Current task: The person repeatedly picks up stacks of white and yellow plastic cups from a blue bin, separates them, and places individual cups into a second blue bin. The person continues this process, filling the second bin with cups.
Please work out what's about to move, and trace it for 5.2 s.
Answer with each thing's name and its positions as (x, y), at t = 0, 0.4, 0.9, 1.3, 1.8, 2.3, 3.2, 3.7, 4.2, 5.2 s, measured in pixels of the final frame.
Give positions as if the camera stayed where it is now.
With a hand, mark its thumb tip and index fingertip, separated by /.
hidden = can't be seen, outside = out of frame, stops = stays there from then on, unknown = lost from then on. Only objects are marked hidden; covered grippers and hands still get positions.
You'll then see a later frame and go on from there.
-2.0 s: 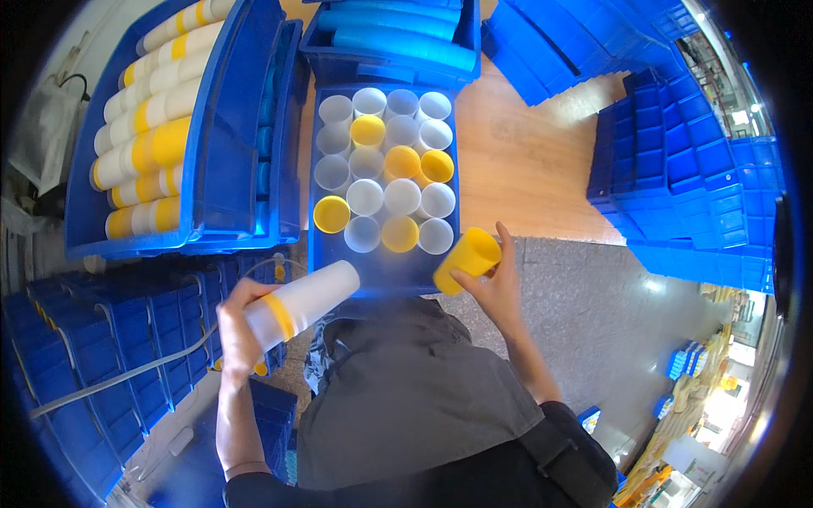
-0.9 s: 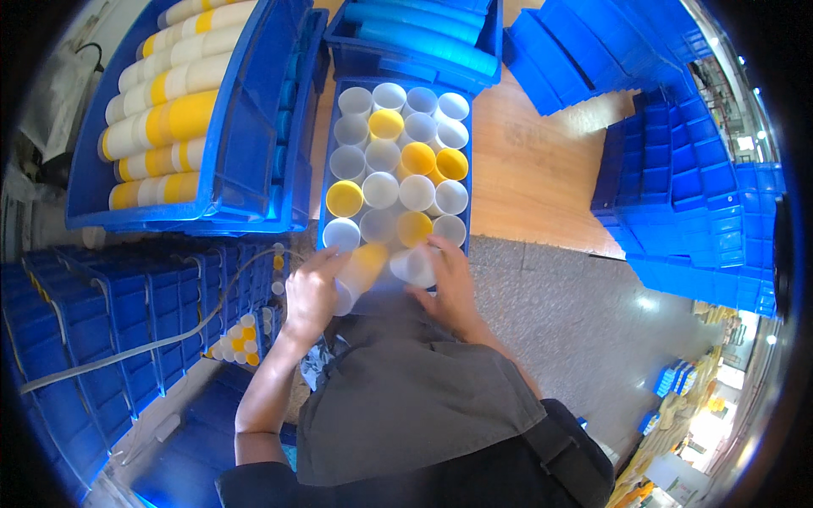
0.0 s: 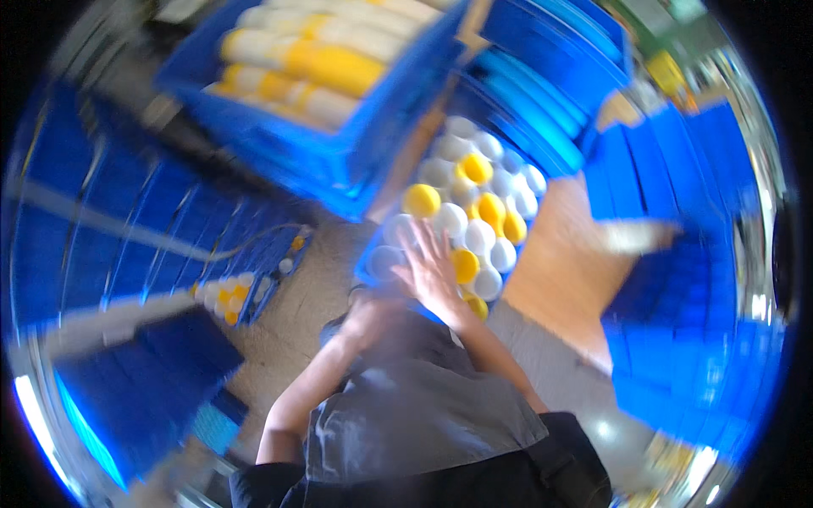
shallow blue bin: (455, 218) (374, 306) (243, 358) (208, 286) (219, 292) stops
shallow blue bin: hidden hidden hidden hidden hidden (697, 173) (653, 212) (500, 271) (483, 259) (499, 251)
yellow and white cup stack: (305, 61) (305, 61) (305, 61) (305, 61) (305, 61) (305, 61) (305, 61) (302, 53) (308, 25) (482, 276)
yellow cup: (474, 309) (353, 349) (271, 368) (233, 282) hidden hidden hidden hidden hidden hidden
left hand: (398, 300)/(398, 290) (311, 326)/(308, 324) (259, 396)/(260, 392) (232, 313)/(245, 312) (302, 341)/(311, 346) (339, 298)/(338, 304) (214, 254)/(221, 264) (300, 83)/(343, 46) (297, 37)/(327, 11) (515, 230)/(519, 262)
right hand: (398, 269)/(405, 230) (424, 268)/(419, 245) (316, 308)/(306, 293) (321, 281)/(317, 265) (397, 312)/(402, 312) (530, 237)/(530, 231) (613, 303)/(618, 306) (470, 385)/(474, 379) (456, 356)/(459, 347) (559, 236)/(540, 225)

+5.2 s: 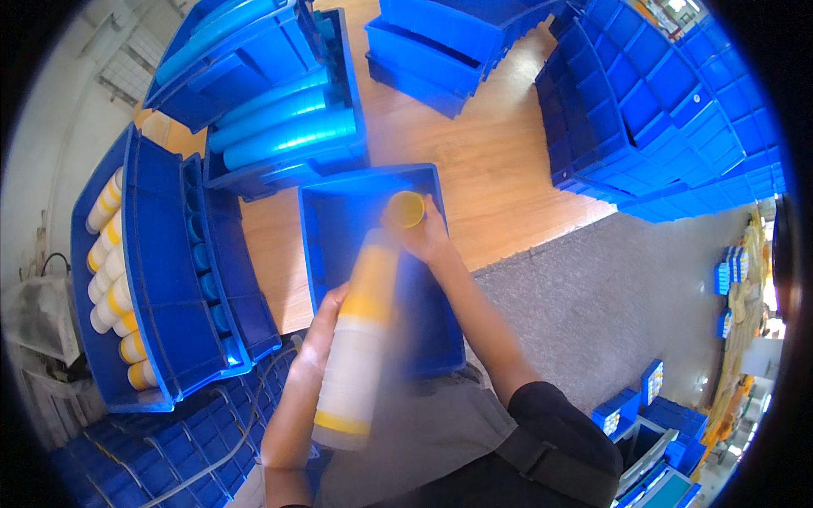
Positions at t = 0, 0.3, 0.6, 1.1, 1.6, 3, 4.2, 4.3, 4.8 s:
yellow and white cup stack: (358, 337) (355, 306) (345, 307) (332, 307) (373, 301) (351, 312) (335, 340) (324, 338) (367, 312)
yellow cup: (405, 211) (416, 197) stops
white cup: hidden hidden hidden (329, 240) (321, 211) stops
white cup: hidden hidden hidden hidden hidden hidden (343, 280) (326, 252) (326, 252)
left hand: (342, 278)/(382, 286) (331, 265)/(373, 270) (318, 275)/(356, 282) (300, 287)/(343, 287) (354, 286)/(386, 290) (330, 347)/(326, 352) (313, 376)/(310, 361) (306, 366)/(302, 350) (337, 335)/(346, 314)
right hand: (401, 214)/(385, 214) (367, 240)/(363, 226) (351, 243)/(340, 247) (343, 238)/(330, 254) (388, 260)/(362, 272) (362, 278)/(341, 289) (357, 264)/(340, 269) (355, 283)/(336, 289) (381, 290)/(361, 296)

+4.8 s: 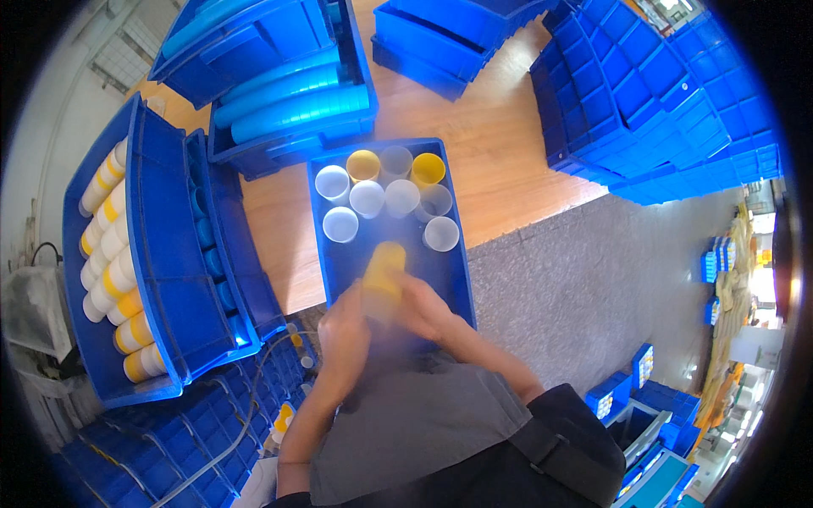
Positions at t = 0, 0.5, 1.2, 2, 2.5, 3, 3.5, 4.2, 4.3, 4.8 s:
white cup stack with yellow band: (112, 279) (112, 279) (123, 275) (339, 394) (353, 378) (377, 367) (353, 372) (348, 377) (364, 379) (370, 369)
yellow cup: (386, 267) (406, 223) stops
yellow cup: hidden hidden hidden hidden hidden hidden (365, 308) (375, 260) stops
left hand: (353, 306)/(363, 283) (361, 245)/(357, 244) (138, 284)/(129, 242) (354, 357)/(356, 346) (352, 351)/(372, 356) (390, 336)/(395, 340) (361, 346)/(367, 346) (345, 360)/(364, 365) (370, 374)/(372, 368) (389, 380)/(373, 360)
right hand: (395, 260)/(373, 268) (452, 233)/(421, 241) (377, 259)/(377, 251) (375, 303)/(342, 293) (365, 310)/(348, 319) (400, 306)/(381, 308) (365, 312)/(353, 313) (360, 329)/(352, 334) (389, 322)/(379, 326) (379, 337)/(370, 340)

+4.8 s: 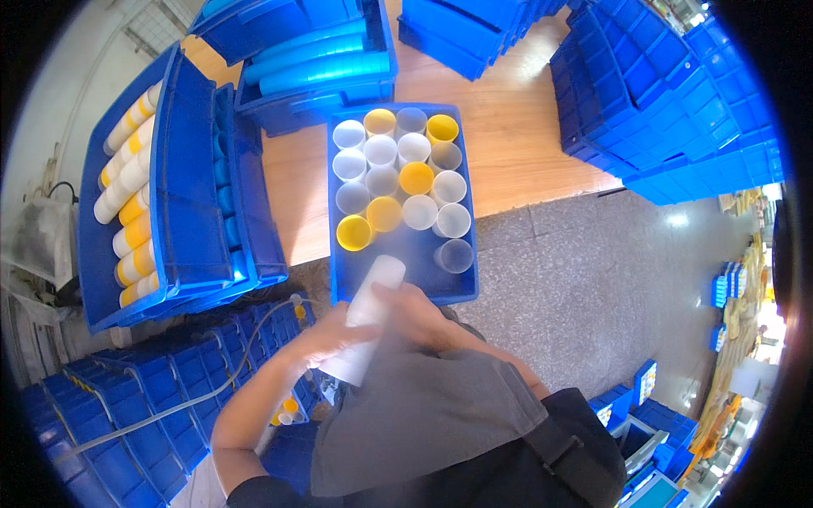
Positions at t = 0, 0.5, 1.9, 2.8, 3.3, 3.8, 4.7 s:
white cup stack with yellow band: (365, 320) (356, 328) (377, 324) (398, 300) hidden hidden hidden
white cup stack: hidden (123, 187) (123, 187) (123, 187) (123, 187) (136, 177) (293, 387)
left hand: (383, 332)/(370, 315) (378, 345)/(376, 316) (365, 333)/(364, 306) (375, 290)/(383, 277) (159, 289)/(168, 276) (157, 177)/(153, 139) (308, 329)/(323, 304)
right hand: (378, 286)/(369, 292) (368, 286)/(354, 292) (398, 331)/(392, 292) (446, 302)/(461, 256) (385, 293)/(395, 243) (397, 288)/(402, 264) (387, 265)/(385, 215)

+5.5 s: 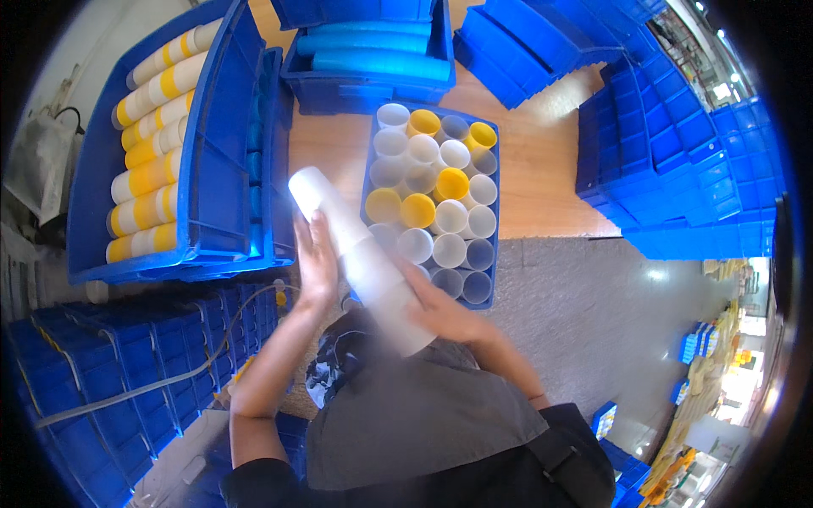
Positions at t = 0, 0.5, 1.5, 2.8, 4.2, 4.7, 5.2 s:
shallow blue bin: (429, 206) (420, 208) (278, 431) hidden (246, 397) stops
shallow blue bin: (553, 25) hidden hidden (563, 19) (420, 197) stops
white cup stack: (361, 260) (427, 256) (311, 336) (376, 289) (401, 242) (393, 225) (378, 225)
yellow cup: (481, 136) (477, 136) (231, 390) hidden hidden hidden hidden
yellow cup: (424, 123) (420, 122) (234, 420) hidden hidden hidden hidden
yellow cup: (452, 184) (446, 183) (260, 413) hidden hidden hidden hidden
yellow cup: (418, 211) (413, 208) (278, 434) hidden hidden hidden hidden
yellow cup: (384, 206) (377, 202) (277, 452) hidden hidden hidden hidden
left hand: (306, 208)/(315, 203) (413, 303)/(405, 292) (318, 449)/(318, 446) (343, 280)/(365, 269) (390, 201)/(421, 209) (380, 174)/(412, 188) (350, 194)/(384, 198)
right hand: (395, 312)/(392, 251) (476, 304)/(465, 252) (344, 378)/(312, 329) (546, 42)/(551, 31) (426, 162)/(399, 161) (419, 156)/(393, 169) (388, 163)/(364, 177)

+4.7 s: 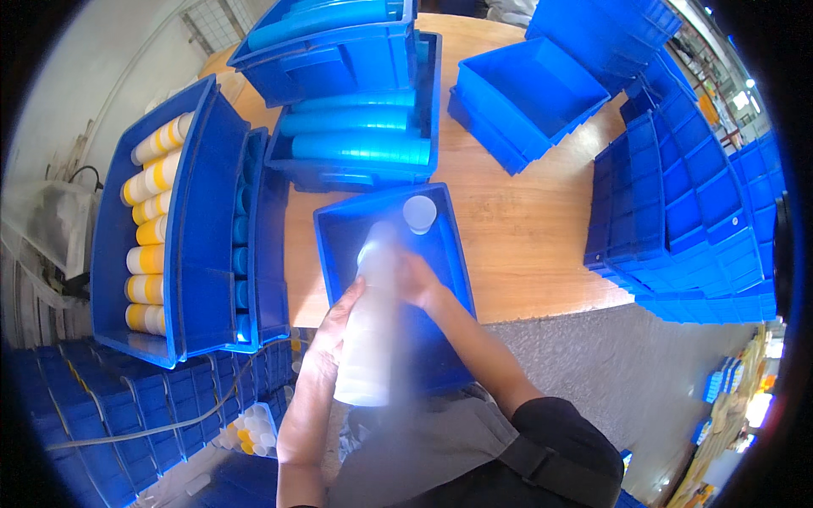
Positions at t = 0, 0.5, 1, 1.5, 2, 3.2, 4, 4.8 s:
white cup stack: (370, 317) (352, 320) (373, 320) (369, 322) (363, 323) hidden hidden hidden
yellow-striped white cup stack: (161, 140) (161, 140) (161, 140) (161, 140) (161, 140) (161, 140) (77, 171) (315, 408)
left hand: (349, 277)/(385, 286) (321, 296)/(359, 295) (347, 310)/(388, 313) (345, 311)/(379, 308) (345, 329)/(374, 323) (407, 272)/(424, 271) (251, 363)/(275, 338) (298, 364)/(339, 380)
right hand: (397, 249)/(376, 257) (367, 256)/(345, 268) (396, 264)/(379, 271) (396, 271)/(371, 287) (371, 292)/(356, 307) (325, 258)/(309, 240) (102, 218)/(99, 183) (332, 336)/(316, 334)

